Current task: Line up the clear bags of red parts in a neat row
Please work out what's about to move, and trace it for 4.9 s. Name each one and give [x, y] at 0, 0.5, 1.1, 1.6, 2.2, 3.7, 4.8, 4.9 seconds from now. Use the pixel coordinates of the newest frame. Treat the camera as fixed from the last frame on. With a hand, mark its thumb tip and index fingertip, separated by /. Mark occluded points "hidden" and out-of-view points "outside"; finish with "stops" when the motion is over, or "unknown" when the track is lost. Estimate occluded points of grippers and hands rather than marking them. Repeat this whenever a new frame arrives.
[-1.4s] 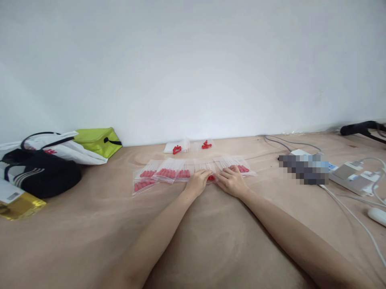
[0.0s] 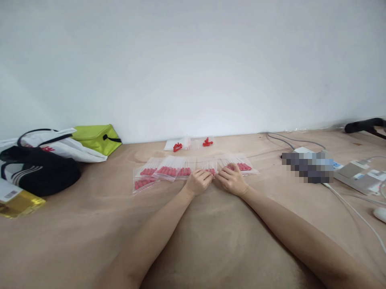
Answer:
clear bag of red parts: [209, 169] [210, 167] [209, 167] [209, 167] [212, 168] [239, 160] stops
clear bag of red parts: [184, 169] [184, 169] [184, 169] [184, 169] [184, 169] [201, 169] stops
left hand: [213, 178]/[213, 180] [207, 176]/[209, 176] [205, 175]/[205, 175] [203, 175]/[205, 177] [203, 175]/[205, 178] [194, 179]/[198, 174] stops
right hand: [218, 177]/[216, 177] [223, 174]/[219, 175] [218, 173]/[215, 174] [214, 174]/[213, 175] [221, 173]/[219, 169] [210, 178]/[208, 176] [217, 174]/[214, 176] [217, 175]/[214, 176]

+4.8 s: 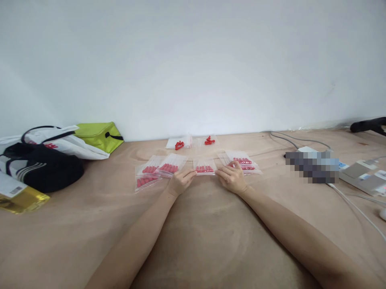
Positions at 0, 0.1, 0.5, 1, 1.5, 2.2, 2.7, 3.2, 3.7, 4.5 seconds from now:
clear bag of red parts: [204, 167] [204, 167] [205, 167] [205, 167] [205, 168] [224, 164] stops
clear bag of red parts: [171, 166] [171, 166] [171, 166] [171, 166] [171, 166] [173, 167] [195, 169] [199, 168] stops
left hand: [194, 175]/[198, 174] [195, 175]/[198, 175] [197, 176]/[200, 175] [195, 175]/[200, 175] [196, 176]/[197, 178] [171, 168]/[169, 164] [196, 178]/[195, 170] [192, 178]/[193, 171] [190, 176]/[193, 176] [192, 175]/[195, 173]
right hand: [219, 173]/[216, 174] [219, 173]/[216, 174] [204, 174]/[202, 175] [206, 174]/[205, 175] [215, 173]/[217, 174] [234, 169]/[232, 169] [209, 180]/[208, 177] [209, 174]/[210, 175] stops

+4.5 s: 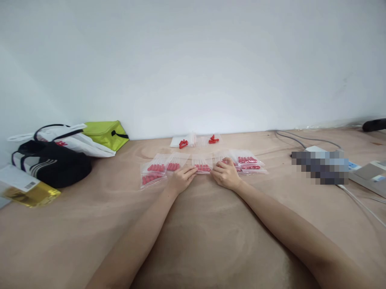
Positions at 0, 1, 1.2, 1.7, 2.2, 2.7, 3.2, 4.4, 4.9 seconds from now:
clear bag of red parts: [203, 166] [202, 167] [202, 167] [204, 165] [203, 165] [203, 165] [202, 164] [226, 165] [231, 166]
clear bag of red parts: [174, 165] [174, 165] [174, 165] [174, 165] [174, 165] [174, 165] [174, 165] [182, 167] [194, 170]
left hand: [196, 173]/[198, 171] [202, 176]/[205, 176] [202, 176]/[205, 176] [194, 172]/[198, 172] [193, 172]/[197, 171] [195, 173]/[199, 172] [189, 171]/[195, 172] [192, 174]/[187, 167] [192, 183]/[194, 171]
right hand: [213, 171]/[214, 176] [208, 174]/[205, 175] [209, 174]/[206, 175] [214, 170]/[211, 171] [204, 170]/[202, 172] [201, 171]/[200, 172] [213, 167]/[214, 169] [233, 169]/[232, 169] [203, 181]/[202, 177]

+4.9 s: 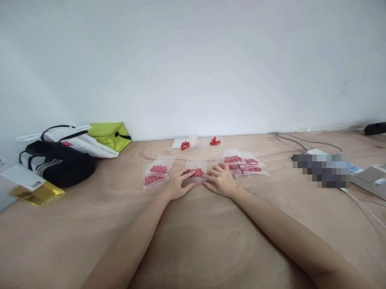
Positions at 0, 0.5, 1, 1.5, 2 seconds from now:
left hand: [193, 184]/[196, 172] [196, 178]/[199, 178] [194, 178]/[195, 180] [196, 178]/[198, 179] [193, 177]/[194, 180]
right hand: [205, 182]/[204, 178] [213, 174]/[213, 176] [216, 175]/[217, 179] [199, 177]/[200, 179] [205, 175]/[207, 178]

